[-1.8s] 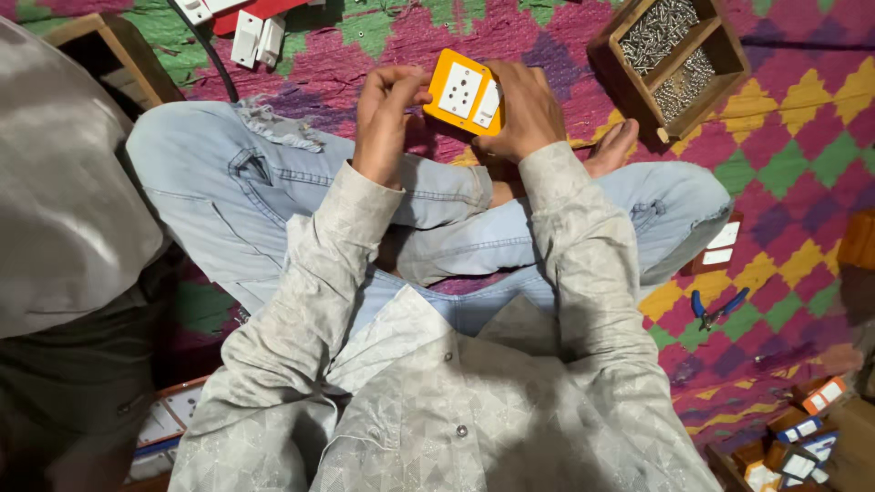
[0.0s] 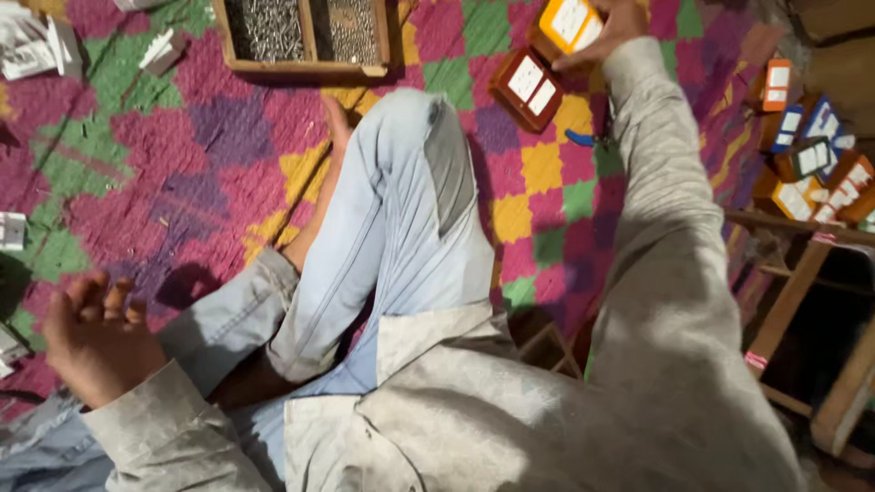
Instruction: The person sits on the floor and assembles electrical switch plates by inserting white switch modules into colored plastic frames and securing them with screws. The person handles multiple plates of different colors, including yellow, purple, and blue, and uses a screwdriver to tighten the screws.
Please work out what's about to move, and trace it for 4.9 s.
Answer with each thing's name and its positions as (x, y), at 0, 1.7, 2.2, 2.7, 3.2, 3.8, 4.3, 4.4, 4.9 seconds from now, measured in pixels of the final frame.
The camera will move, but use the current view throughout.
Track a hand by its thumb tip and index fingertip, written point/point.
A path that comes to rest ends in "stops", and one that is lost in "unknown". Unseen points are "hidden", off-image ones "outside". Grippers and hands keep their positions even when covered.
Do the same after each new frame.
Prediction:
yellow switch box: (567, 25) (565, 45) stops
purple switch plate: hidden outside (199, 73) (210, 144) (218, 161) (229, 160) (203, 162) (193, 198) (129, 191)
small wooden back box: hidden outside (206, 89) (213, 154) (218, 173) (232, 175) (225, 157) stops
left hand: (56, 306)/(82, 288) (80, 264)/(117, 259) (96, 220)/(127, 214) (85, 248)/(120, 232) (162, 200)/(149, 187) (188, 184)/(147, 176) (157, 193)/(167, 172) (124, 205)/(149, 169) (81, 241)/(123, 197)
right hand: (557, 58)/(578, 6) outside (194, 143)/(252, 25) (221, 181)/(227, 136) (241, 163)/(254, 149) (244, 161)/(255, 151) (211, 174)/(223, 161) (202, 195)/(207, 183) (93, 168)/(121, 157)

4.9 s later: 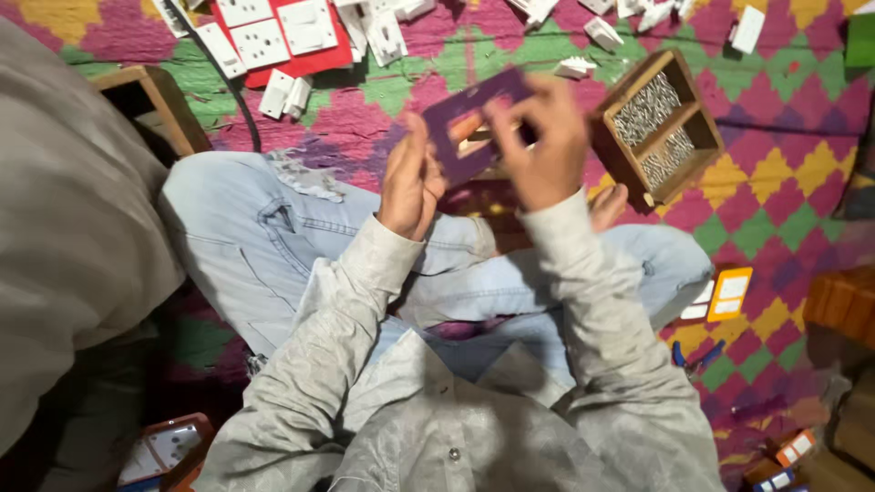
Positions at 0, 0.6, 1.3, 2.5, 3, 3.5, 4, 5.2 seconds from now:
purple switch plate: (477, 126) (446, 128) (475, 149) (408, 113) (467, 142) (477, 157) (474, 158) (482, 173)
white socket module: hidden hidden (454, 156) (397, 116) (453, 145) (462, 158) (461, 157) (470, 174)
left hand: (410, 119)/(455, 118) (402, 109)/(429, 110) (413, 122)/(461, 111) (403, 121)/(384, 89) (455, 152)/(449, 116) (468, 160)/(459, 126) (466, 162)/(457, 128) (475, 177)/(468, 142)
right hand: (489, 98)/(507, 109) outside (473, 180)/(465, 165) (538, 160)/(552, 144) (695, 105)/(706, 96) (662, 102)/(674, 94) (662, 102)/(668, 97) (496, 163)/(499, 158)

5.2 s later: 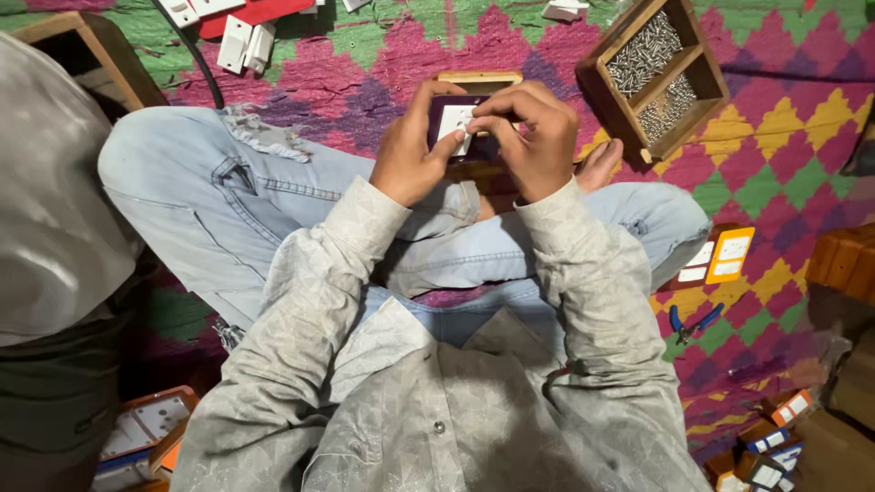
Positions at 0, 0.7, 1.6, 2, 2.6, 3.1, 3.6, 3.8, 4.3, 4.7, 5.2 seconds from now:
purple switch plate: (468, 127) (471, 128) (508, 120) (501, 107) (414, 77) (420, 80) (421, 82) (422, 81) (429, 83) stops
white socket module: (455, 128) (458, 128) (493, 118) (473, 118) (424, 104) (430, 107) (430, 110) stops
left hand: (461, 132)/(451, 93) (460, 136)/(464, 92) (492, 170)/(492, 92) (508, 169)/(466, 89) (350, 65)/(458, 77) (354, 69)/(463, 81) (359, 69)/(460, 79) (360, 72)/(445, 72) (369, 74)/(453, 78) (365, 70)/(447, 70) (367, 70)/(445, 71)
right hand: (482, 115)/(485, 109) (468, 121)/(493, 108) (520, 95)/(529, 77) (556, 103)/(547, 72) (652, 136)/(654, 126) (713, 75)/(717, 68) (500, 107)/(495, 93) (476, 114)/(472, 101) (470, 113)/(471, 99) stops

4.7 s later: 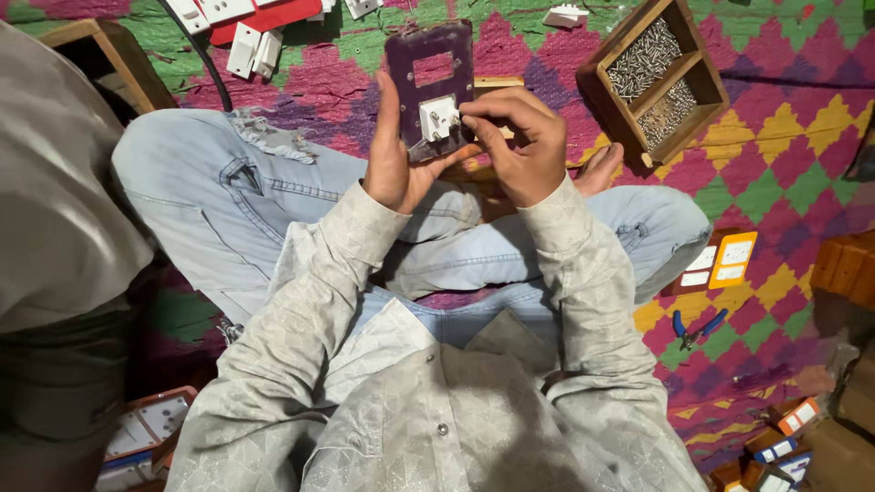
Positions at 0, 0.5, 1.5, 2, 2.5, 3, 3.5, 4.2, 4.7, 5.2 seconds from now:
purple switch plate: (431, 90) (432, 91) (416, 91) (409, 90) (408, 90) (407, 90) (410, 92) (442, 78) (449, 99) (449, 95)
white socket module: (439, 118) (439, 119) (423, 119) (417, 118) (418, 117) (418, 118) (421, 118) (444, 111) (458, 125) (457, 121)
left hand: (371, 76)/(450, 77) (373, 76)/(449, 78) (357, 77)/(428, 62) (345, 74)/(419, 55) (346, 76)/(421, 61) (347, 76)/(420, 60) (350, 75)/(424, 64) (438, 102)/(406, 62) (455, 115)/(444, 89) (454, 109)/(443, 79)
right hand: (472, 119)/(467, 106) (468, 117)/(468, 104) (442, 144)/(452, 104) (441, 145)/(457, 131) (437, 144)/(455, 115) (437, 146)/(446, 109) (443, 143)/(455, 113) (477, 124)/(473, 94) (640, 85)/(655, 65) (669, 68)/(664, 58)

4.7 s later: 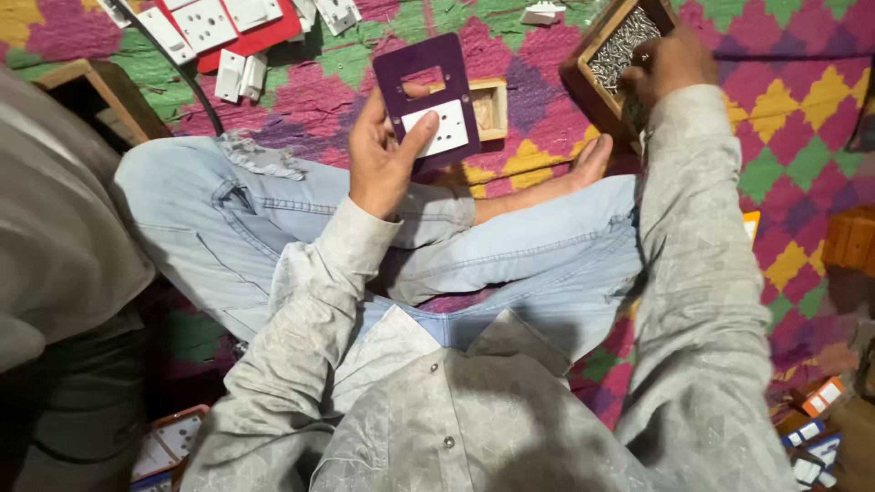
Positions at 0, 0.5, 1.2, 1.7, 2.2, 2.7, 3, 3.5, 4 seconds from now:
purple switch plate: (427, 104) (426, 99) (428, 102) (432, 102) (436, 108) (445, 111) (434, 104) (465, 100) (492, 179)
white socket module: (437, 128) (436, 125) (436, 128) (440, 130) (441, 131) (448, 137) (441, 131) (481, 122) (489, 171)
small metal screw: hidden hidden (483, 124) (463, 128) (463, 129) hidden hidden hidden hidden
left hand: (434, 119)/(421, 94) (432, 114)/(419, 85) (435, 120)/(421, 93) (441, 124)/(424, 95) (444, 126)/(425, 99) (450, 133)/(436, 101) (440, 121)/(422, 86) (477, 167)/(490, 112) (496, 222)/(493, 151)
right hand: (625, 70)/(639, 48) (655, 49)/(648, 40) (477, 124)/(478, 124) (469, 120)/(478, 121) (467, 124)/(476, 124) (468, 124)/(501, 114) (472, 128)/(493, 112) (517, 109)/(531, 89) (501, 132)/(512, 114)

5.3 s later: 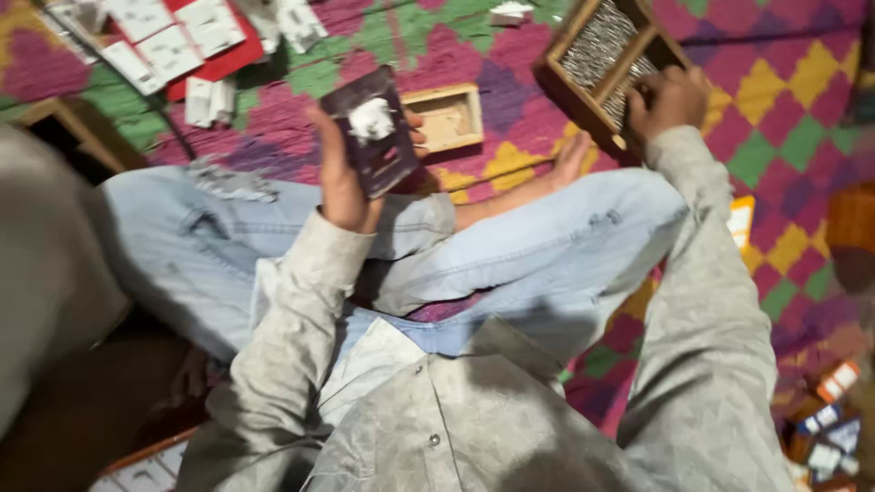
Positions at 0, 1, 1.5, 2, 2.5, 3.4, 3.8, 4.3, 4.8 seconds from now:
purple switch plate: (372, 133) (365, 140) (362, 146) (369, 147) (371, 147) (357, 144) stops
white socket module: (370, 119) (364, 126) (360, 131) (367, 133) (370, 134) (353, 130) stops
left hand: (306, 116)/(394, 102) (295, 115)/(395, 108) (291, 121)/(390, 108) (297, 120)/(385, 113) (299, 120)/(385, 111) (279, 121)/(373, 100) stops
right hand: (633, 96)/(637, 89) (670, 62)/(678, 59) (470, 118)/(463, 109) (393, 133)/(391, 120) (397, 135)/(399, 119) (378, 168)/(396, 130) (377, 165)/(390, 113) (377, 165)/(402, 132) (376, 164)/(404, 133)

